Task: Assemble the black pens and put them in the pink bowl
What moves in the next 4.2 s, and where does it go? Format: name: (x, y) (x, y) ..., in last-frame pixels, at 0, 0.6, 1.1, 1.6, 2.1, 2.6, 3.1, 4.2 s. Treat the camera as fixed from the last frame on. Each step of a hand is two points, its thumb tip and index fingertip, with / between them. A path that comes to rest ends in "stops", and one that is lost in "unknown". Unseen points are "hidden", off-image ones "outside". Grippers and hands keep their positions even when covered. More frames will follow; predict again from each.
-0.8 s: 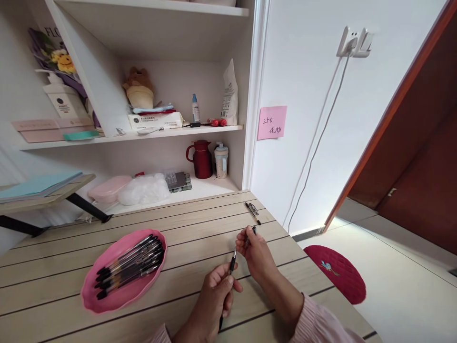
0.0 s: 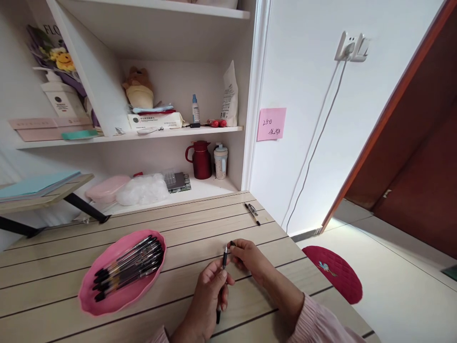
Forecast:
clear and black pen cap: (231, 244) (243, 227) (244, 220) (245, 210) stops
right hand: (230, 247)/(229, 252) (242, 230)/(246, 229) (250, 227)/(252, 227) (249, 214)/(250, 214) (243, 218)/(246, 223) (222, 247)/(230, 254) (224, 244)/(227, 253) (225, 245)/(223, 252)

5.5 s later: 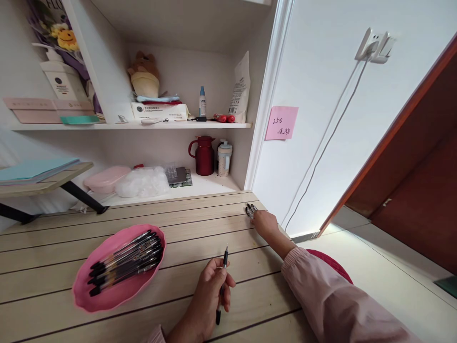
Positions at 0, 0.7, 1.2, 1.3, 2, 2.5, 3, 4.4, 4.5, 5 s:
black gel pen: (222, 285) (218, 272) (247, 219) (249, 219) stops
left hand: (230, 269)/(229, 268) (218, 261)/(217, 255) (217, 259)/(220, 251) (219, 261)/(221, 253) stops
right hand: (253, 221)/(256, 221) (227, 296)/(230, 298) (254, 233)/(253, 234) (256, 230)/(255, 231) (253, 225)/(254, 226) (252, 243)/(254, 244) (212, 294)/(211, 297) (224, 241)/(221, 256) (223, 240)/(221, 255) (231, 234)/(227, 244)

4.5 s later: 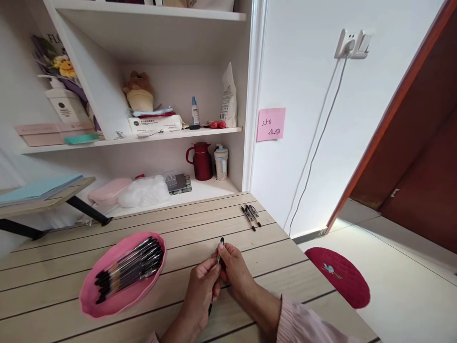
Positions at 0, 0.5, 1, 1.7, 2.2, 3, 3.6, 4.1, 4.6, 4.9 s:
black gel pen: (216, 276) (218, 279) (213, 285) (213, 286) (213, 286) (214, 287) (214, 285) (213, 285) stops
clear and black pen cap: (221, 246) (224, 240) (232, 227) (238, 216) (235, 217) (240, 215) stops
left hand: (223, 262)/(228, 263) (225, 270)/(228, 265) (220, 269)/(222, 262) (221, 269)/(225, 264) (221, 269)/(225, 263) (222, 268)/(226, 264) (221, 267)/(224, 262) (220, 267)/(225, 264) (219, 267)/(220, 265) (219, 267)/(218, 267)
right hand: (218, 242)/(218, 257) (226, 235)/(223, 246) (232, 231)/(231, 234) (241, 221)/(243, 219) (242, 220)/(244, 221) (244, 219)/(247, 220) (242, 212)/(247, 206) (243, 212)/(248, 207) (212, 241)/(214, 253) (210, 244)/(216, 252)

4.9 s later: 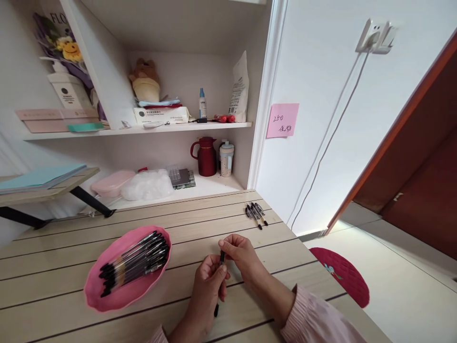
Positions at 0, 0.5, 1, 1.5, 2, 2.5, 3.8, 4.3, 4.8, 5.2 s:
black gel pen: (219, 281) (220, 280) (219, 279) (219, 278) (220, 278) (219, 280) (219, 279) (220, 280) (220, 278) (215, 266)
left hand: (229, 265)/(227, 264) (226, 261)/(228, 263) (223, 261)/(227, 270) (225, 259)/(228, 263) (226, 260)/(228, 267) (225, 261)/(229, 262) (225, 262)/(230, 262) (225, 262)/(230, 264) (225, 261)/(230, 261) (215, 256)/(213, 253)
right hand: (219, 241)/(225, 249) (223, 241)/(224, 251) (223, 242)/(222, 251) (225, 241)/(222, 247) (227, 241)/(223, 245) (238, 243)/(237, 248) (259, 218)/(260, 220) (266, 230)/(269, 231) (266, 227)/(269, 231) (226, 297)/(233, 297)

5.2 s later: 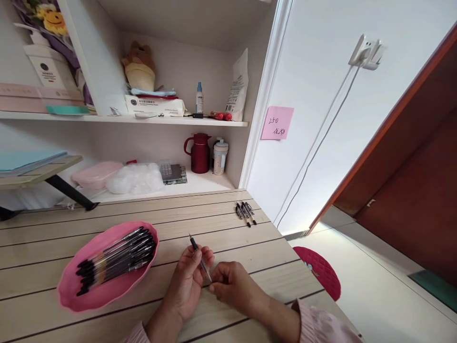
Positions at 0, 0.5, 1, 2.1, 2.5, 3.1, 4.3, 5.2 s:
black gel pen: (203, 264) (230, 217) (233, 216) stops
left hand: (203, 254)/(201, 251) (206, 254)/(207, 246) (210, 258)/(211, 252) (210, 258)/(212, 253) (210, 259)/(211, 253) (210, 258)/(211, 253) (114, 263)/(121, 258) (168, 257)/(172, 255)
right hand: (212, 295)/(219, 295) (242, 229)/(241, 231) (241, 226)/(242, 225) (250, 221)/(251, 227) (242, 225)/(244, 228) (242, 225)/(244, 227) (203, 278)/(203, 284) (204, 258)/(200, 268)

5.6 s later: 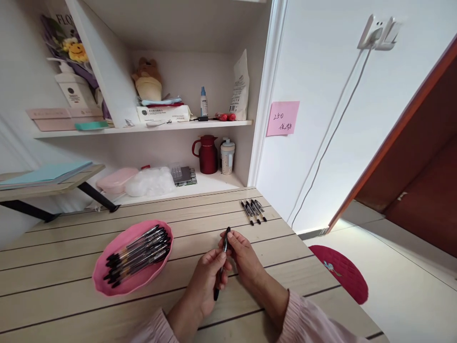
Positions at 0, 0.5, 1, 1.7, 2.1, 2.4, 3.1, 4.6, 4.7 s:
black gel pen: (222, 264) (226, 272) (222, 273) (222, 274) (223, 275) (223, 275) (222, 273) (219, 273) (219, 271)
clear and black pen cap: (227, 236) (237, 229) (250, 210) (240, 208) stops
right hand: (229, 234)/(223, 240) (237, 226)/(233, 231) (250, 213)/(253, 217) (242, 211)/(244, 211) (246, 212)/(249, 214) (243, 211)/(246, 214) (248, 206)/(250, 213) (225, 236)/(226, 246) (226, 235)/(224, 243)

